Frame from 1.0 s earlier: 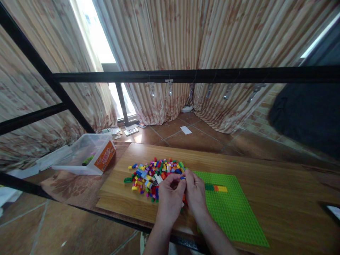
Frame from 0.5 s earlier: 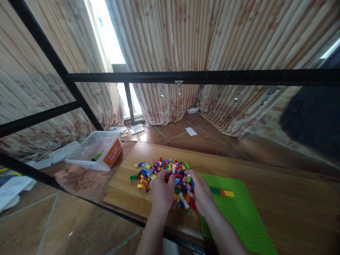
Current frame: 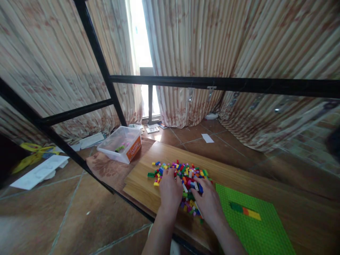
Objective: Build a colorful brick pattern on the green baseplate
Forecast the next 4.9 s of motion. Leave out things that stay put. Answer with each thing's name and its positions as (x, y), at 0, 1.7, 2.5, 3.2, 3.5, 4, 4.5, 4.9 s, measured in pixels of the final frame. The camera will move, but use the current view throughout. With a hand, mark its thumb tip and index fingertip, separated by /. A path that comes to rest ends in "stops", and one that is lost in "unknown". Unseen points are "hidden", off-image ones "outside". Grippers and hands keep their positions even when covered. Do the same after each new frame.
light blue brick: hidden hidden (212, 189) (207, 190) (209, 194) (169, 170) (171, 167) (174, 169)
left hand: (175, 177)/(176, 171) (208, 179)/(203, 178) (198, 178)/(202, 187) (202, 180)/(206, 187) (205, 181)/(207, 190) (163, 161)/(170, 169) (166, 160)/(171, 165) (171, 160)/(176, 164)
right hand: (193, 187)/(192, 179) (213, 176)/(207, 180) (215, 178)/(208, 182) (208, 179)/(203, 182) (209, 178)/(205, 184) (180, 167)/(181, 171) (175, 176)/(174, 173) (174, 172)/(169, 168)

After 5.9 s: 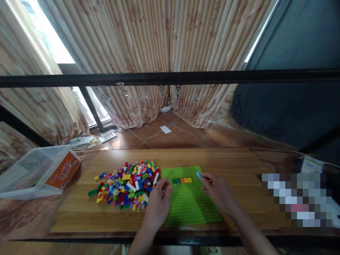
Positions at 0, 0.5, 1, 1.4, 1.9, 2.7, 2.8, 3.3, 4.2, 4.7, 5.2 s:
light blue brick: (199, 176) (182, 184) (162, 187) (160, 188) (159, 189) (155, 192) stops
yellow brick: hidden hidden (127, 179) (127, 179) (127, 179) (127, 179) (126, 180) (170, 188) (176, 187) stops
left hand: (171, 187)/(171, 181) (158, 180)/(160, 178) (138, 183)/(142, 178) (141, 184)/(146, 179) (124, 179)/(127, 176) (86, 184)/(93, 180) (87, 183)/(94, 180) (126, 181)/(129, 179) (172, 192)/(174, 182) (173, 194)/(175, 183) (174, 197)/(178, 188)
right hand: (201, 177)/(198, 179) (185, 186)/(182, 189) (164, 190)/(160, 186) (164, 188)/(160, 185) (164, 185)/(158, 182) (129, 178)/(127, 176) (125, 181)/(124, 178) (168, 190)/(167, 186) (179, 192)/(176, 190) stops

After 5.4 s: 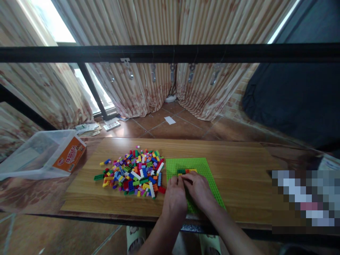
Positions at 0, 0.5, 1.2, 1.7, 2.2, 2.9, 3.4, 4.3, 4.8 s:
dark blue brick: (131, 186) (131, 186) hidden hidden (169, 179) (182, 182) stops
left hand: (181, 191)/(182, 178) (182, 193)/(184, 181) (139, 174)/(145, 170) (142, 177)/(144, 168) (169, 185)/(173, 177) (179, 189)/(181, 177) (174, 186)/(177, 181) (176, 188)/(182, 181) (178, 188)/(182, 180)
right hand: (184, 180)/(178, 179) (183, 180)/(178, 179) (183, 184)/(182, 188) (183, 178)/(181, 182) (188, 172)/(187, 174) (188, 176)/(186, 179) (180, 183)/(180, 183) (184, 182)/(181, 185) (183, 180)/(183, 184)

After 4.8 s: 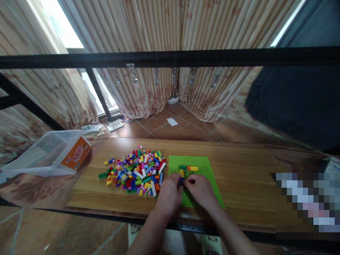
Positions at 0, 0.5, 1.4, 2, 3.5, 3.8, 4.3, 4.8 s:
left hand: (179, 188)/(183, 180) (180, 186)/(185, 186) (179, 187)/(185, 187) (177, 184)/(178, 178) (181, 188)/(183, 182) (177, 187)/(181, 183) (130, 164)/(134, 161) (135, 164)/(139, 161)
right hand: (184, 180)/(184, 185) (184, 181)/(185, 185) (184, 181)/(185, 186) (188, 177)/(185, 179) (185, 177)/(183, 183) (185, 176)/(183, 182) (173, 187)/(171, 192) (164, 193)/(163, 192)

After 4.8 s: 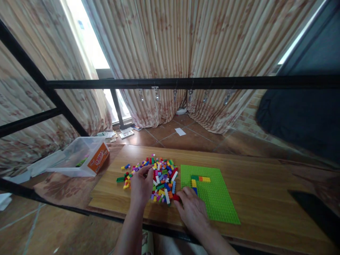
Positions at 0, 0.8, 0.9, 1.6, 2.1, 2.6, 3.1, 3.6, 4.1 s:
red brick: (176, 198) (214, 183) (214, 182) (209, 184) (210, 185) (178, 191) (175, 190) (174, 185) hidden
dark green brick: (121, 180) (121, 180) (121, 180) (121, 180) (121, 180) (121, 180) (120, 182) (140, 170) (193, 187)
left hand: (153, 169)/(155, 167) (177, 177)/(178, 175) (181, 180)/(184, 179) (183, 184)/(186, 181) (181, 186)/(185, 186) (142, 177)/(146, 172) (119, 186)/(122, 178) (143, 171)/(143, 171) (191, 188)/(193, 185)
right hand: (178, 200)/(176, 200) (215, 185)/(213, 187) (213, 184)/(212, 185) (212, 189)/(211, 183) (210, 188)/(209, 187) (179, 193)/(176, 190) (175, 194)/(173, 188) (178, 191)/(173, 187) (193, 195)/(189, 184)

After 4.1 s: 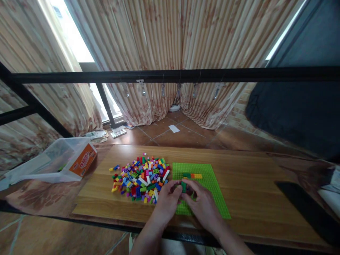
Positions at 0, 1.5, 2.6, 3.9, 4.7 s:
dark green brick: (184, 186) (202, 181) (201, 181) (201, 182) hidden
left hand: (182, 187)/(184, 184) (212, 198)/(199, 181) (207, 198)/(199, 182) (207, 199)/(201, 183) (184, 187)/(190, 194)
right hand: (184, 194)/(180, 183) (205, 179)/(203, 183) (204, 179)/(202, 183) (202, 180)/(203, 185) (192, 182)/(191, 186)

